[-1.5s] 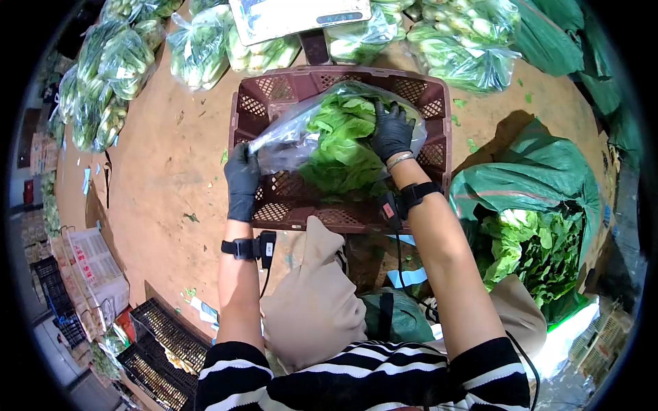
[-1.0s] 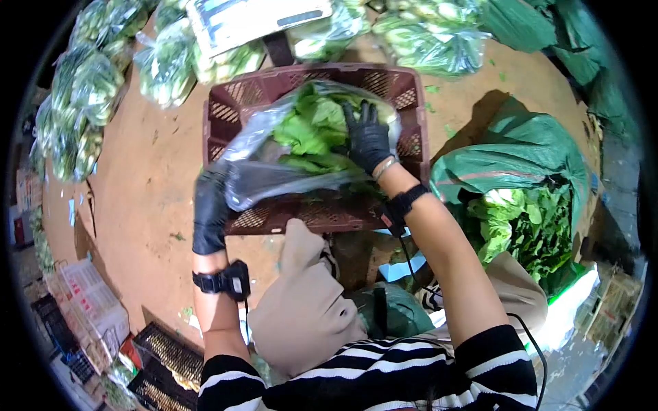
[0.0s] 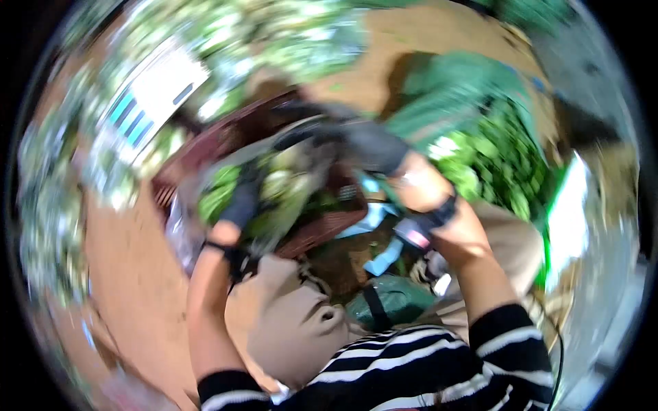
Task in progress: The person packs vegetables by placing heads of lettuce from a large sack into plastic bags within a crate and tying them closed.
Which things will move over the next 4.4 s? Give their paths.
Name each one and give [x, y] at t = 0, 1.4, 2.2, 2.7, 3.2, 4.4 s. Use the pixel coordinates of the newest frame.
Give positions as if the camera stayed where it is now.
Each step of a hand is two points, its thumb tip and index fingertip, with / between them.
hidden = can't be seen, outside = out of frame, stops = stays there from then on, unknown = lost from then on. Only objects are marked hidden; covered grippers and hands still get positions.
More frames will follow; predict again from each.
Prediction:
clear plastic bag of lettuce: [257, 190] hidden [210, 216] stops
bunch of lettuce heads: hidden [471, 204] [465, 220] [531, 173] [201, 98] [242, 216]
left hand: [258, 216]/[246, 177] [507, 202]/[508, 184] [495, 215]/[499, 187] [550, 187]/[563, 138] [237, 352]/[160, 327] [199, 237]/[214, 229]
right hand: [275, 149]/[255, 138] [503, 211]/[506, 216] [499, 221]/[506, 217] [564, 182]/[587, 172] unknown

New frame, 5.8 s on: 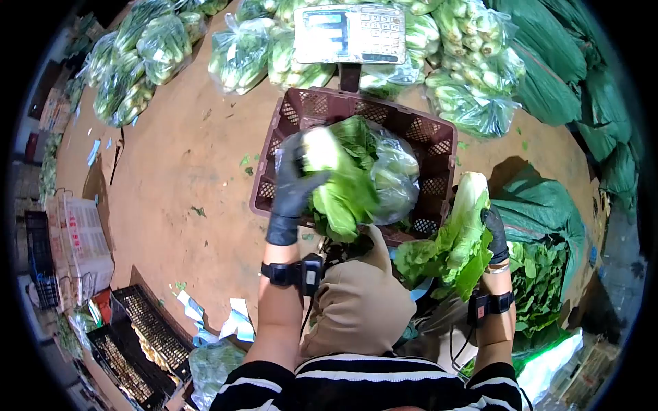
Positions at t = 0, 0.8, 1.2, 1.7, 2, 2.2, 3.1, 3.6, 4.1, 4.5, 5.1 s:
clear plastic bag of lettuce: [375, 175] [375, 175] [375, 175] [375, 175] [375, 175] [352, 168] [359, 159] [351, 164] [361, 163] [371, 171] [373, 165]
bunch of lettuce heads: [339, 177] [341, 159] [341, 159] [341, 159] [341, 159] [341, 159] [341, 159] [335, 149] [352, 152] [375, 169] [367, 160]
long head of lettuce: [458, 236] [561, 352] [514, 335] [485, 349] [485, 349] hidden hidden hidden hidden hidden hidden
loose lettuce leaf: hidden hidden hidden [334, 223] [334, 223] [334, 223] [181, 363] hidden hidden hidden hidden
left hand: [348, 176]/[329, 130] [558, 276]/[567, 258] [318, 217]/[319, 208] [326, 211]/[311, 200] [300, 210]/[297, 200] [304, 163]/[287, 152] [301, 157]/[307, 156] [258, 126]/[271, 118] [244, 128]/[268, 65] [367, 145]/[375, 130] [303, 141]/[294, 137]
right hand: [485, 213]/[474, 194] [554, 339]/[562, 327] [508, 334]/[529, 330] [499, 311]/[509, 299] [523, 274]/[523, 260] [371, 226]/[360, 216] [293, 203]/[278, 188] [479, 160]/[466, 155] [549, 157]/[519, 117] [397, 151]/[394, 134] [456, 162]/[448, 164]

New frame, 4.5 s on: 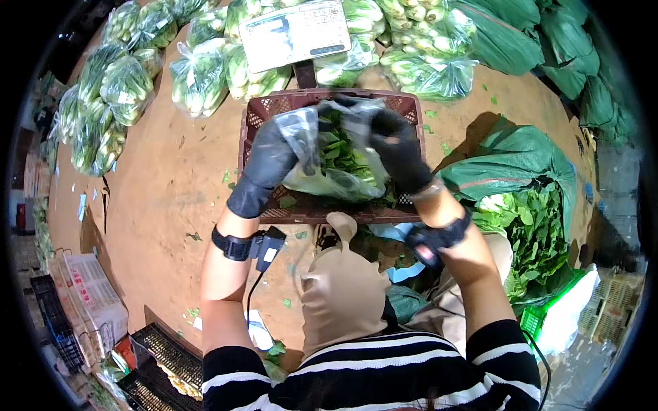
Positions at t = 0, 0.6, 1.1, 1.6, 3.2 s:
clear plastic bag of lettuce: [334, 156] [344, 148] [350, 145] [359, 148] [414, 186]
bunch of lettuce heads: [334, 152] [334, 149] [338, 150] [347, 156] [411, 183]
light blue label strip: [401, 262] [401, 262] [401, 262] [401, 262] [403, 235]
left hand: [320, 133]/[325, 118] [271, 147]/[262, 145] [326, 99]/[324, 87] [342, 128]/[356, 99] [346, 310]/[340, 288]
right hand: [349, 131]/[343, 116] [419, 128]/[412, 132] [347, 113]/[341, 95] [342, 140]/[339, 129] [428, 234]/[430, 232]

